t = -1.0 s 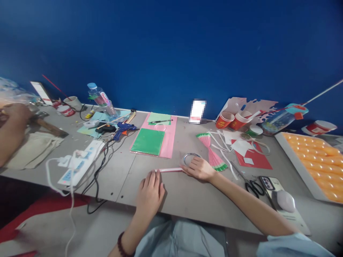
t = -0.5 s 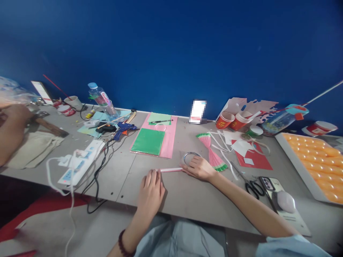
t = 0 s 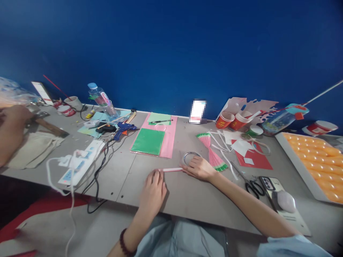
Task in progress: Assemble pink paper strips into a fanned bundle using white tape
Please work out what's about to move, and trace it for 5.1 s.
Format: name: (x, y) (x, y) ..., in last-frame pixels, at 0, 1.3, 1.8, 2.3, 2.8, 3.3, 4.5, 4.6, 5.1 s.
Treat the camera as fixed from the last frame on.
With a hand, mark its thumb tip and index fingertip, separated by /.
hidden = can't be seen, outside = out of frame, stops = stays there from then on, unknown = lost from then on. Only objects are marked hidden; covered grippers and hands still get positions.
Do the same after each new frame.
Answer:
roll of white tape: (192, 159) (193, 159) (193, 159) (193, 160) (194, 160) (196, 159) (197, 158) stops
left hand: (162, 183)/(164, 170) (170, 186)/(168, 169) (170, 186)/(172, 170) (173, 188)/(174, 170) (173, 187)/(175, 171) (177, 188)/(179, 170) (178, 186)/(182, 170) (179, 186)/(182, 170) (182, 184)/(184, 169)
right hand: (184, 170)/(182, 166) (184, 171)/(181, 165) (185, 171)/(181, 165) (188, 170)/(183, 165) (188, 171)/(184, 166) (188, 171)/(184, 166) (194, 170)/(186, 164) stops

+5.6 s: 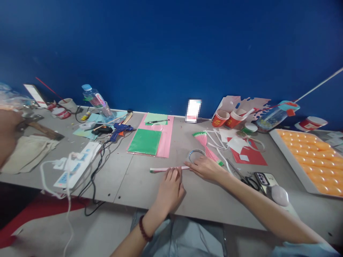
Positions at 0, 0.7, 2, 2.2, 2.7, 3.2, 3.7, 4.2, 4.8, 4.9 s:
roll of white tape: (197, 157) (203, 157) hidden hidden (213, 159) stops
left hand: (180, 184)/(182, 169) (182, 184)/(183, 169) (183, 184)/(185, 167) (183, 184)/(186, 167) (183, 184)/(186, 167) (181, 183)/(182, 168) (170, 184)/(169, 170) (161, 183)/(159, 170) (194, 170)/(193, 167) (194, 169)/(193, 168)
right hand: (191, 169)/(186, 163) (195, 168)/(191, 163) (207, 160)/(196, 162) (207, 163)/(197, 164) (208, 167)/(196, 165) (208, 168)/(195, 165) (208, 168)/(196, 165) (207, 168)/(196, 166) (201, 168)/(196, 165) (201, 168)/(196, 164)

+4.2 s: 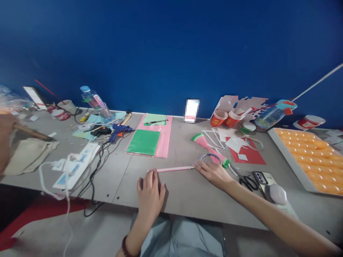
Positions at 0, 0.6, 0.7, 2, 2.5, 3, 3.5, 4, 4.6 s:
pleated pink paper strip with green tips: (171, 169) (169, 165) (169, 165) (161, 163) (161, 164) (160, 167) (153, 169) (161, 163) (164, 163)
roll of white tape: (211, 161) (211, 160) (212, 160) (202, 162) (202, 163) (199, 165) (200, 166) (200, 158) (197, 156)
left hand: (160, 183)/(158, 170) (192, 169)/(192, 167) (192, 169)/(192, 167) (189, 161)/(190, 162) (188, 161)/(189, 163) (189, 161)/(188, 163) (187, 152)/(185, 156) (184, 160)/(187, 159) (202, 167)/(200, 168)
right hand: (206, 168)/(195, 165) (200, 168)/(195, 164) (199, 167)/(195, 164) (193, 160)/(191, 160) (193, 160)/(192, 162) (194, 161)/(190, 162) (194, 161)/(191, 163) (198, 159)/(194, 153) (200, 158)/(198, 147)

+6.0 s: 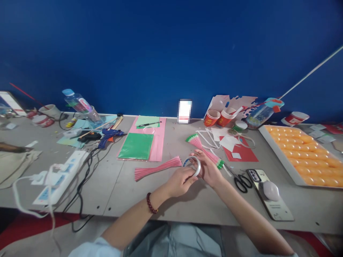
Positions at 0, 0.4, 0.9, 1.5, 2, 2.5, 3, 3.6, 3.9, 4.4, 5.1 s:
pleated pink paper strip with green tips: (158, 168) (158, 168) (161, 167) (172, 168) (186, 175) (188, 180) (193, 173) (198, 165) (193, 181) (183, 184) (184, 185)
roll of white tape: (192, 166) (189, 161) (179, 137) (174, 139) stops
left hand: (197, 177)/(198, 180) (196, 174)/(200, 168) (168, 169)/(168, 164) (179, 158)/(177, 157) (191, 167)/(187, 160) (193, 171)/(194, 164) (196, 187)/(200, 179) (193, 190)/(200, 171) (192, 176)/(196, 175) (184, 159)/(187, 160) (185, 159)/(187, 159)
right hand: (198, 156)/(196, 153) (197, 154)/(193, 157) (181, 144)/(182, 143) (187, 138)/(182, 141) (190, 153)/(190, 144) (192, 153)/(189, 150) (201, 147)/(201, 143) (208, 143)/(210, 141) (195, 151)/(196, 149) (186, 159)/(185, 155) (187, 159)/(185, 153)

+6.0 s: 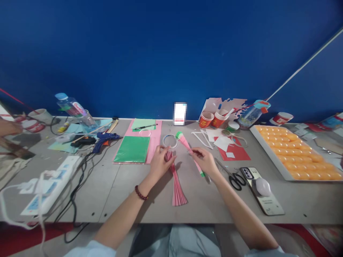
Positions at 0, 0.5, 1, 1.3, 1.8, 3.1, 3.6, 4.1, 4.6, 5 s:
fanned pink paper bundle with green tips: (191, 152) (175, 156) (173, 155) (172, 157) (170, 156) (170, 152) stops
left hand: (175, 156)/(172, 148) (175, 157)/(177, 155) (170, 150)/(170, 151) (169, 149)/(168, 153) (167, 148)/(165, 151) (172, 154)/(171, 151) (174, 157)/(172, 154) (172, 154)/(170, 153) (173, 155)/(173, 152) (174, 155)/(175, 153)
right hand: (192, 153)/(190, 152) (181, 165)/(180, 157) (180, 164)/(177, 161) (178, 169)/(175, 165) (178, 172)/(175, 170) (186, 158)/(183, 156) (188, 157)/(186, 156) (187, 160)/(186, 159) stops

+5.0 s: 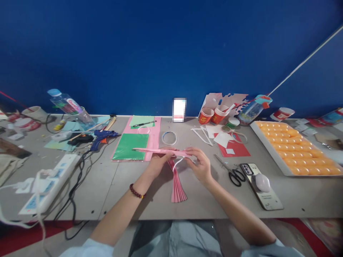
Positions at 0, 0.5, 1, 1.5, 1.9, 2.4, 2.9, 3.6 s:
left hand: (173, 153)/(174, 150) (177, 156)/(176, 154) (179, 160)/(179, 159) (178, 156)/(177, 156) (177, 156)/(176, 154) (175, 155)/(175, 152) (172, 153)/(174, 149) (177, 157)/(178, 149)

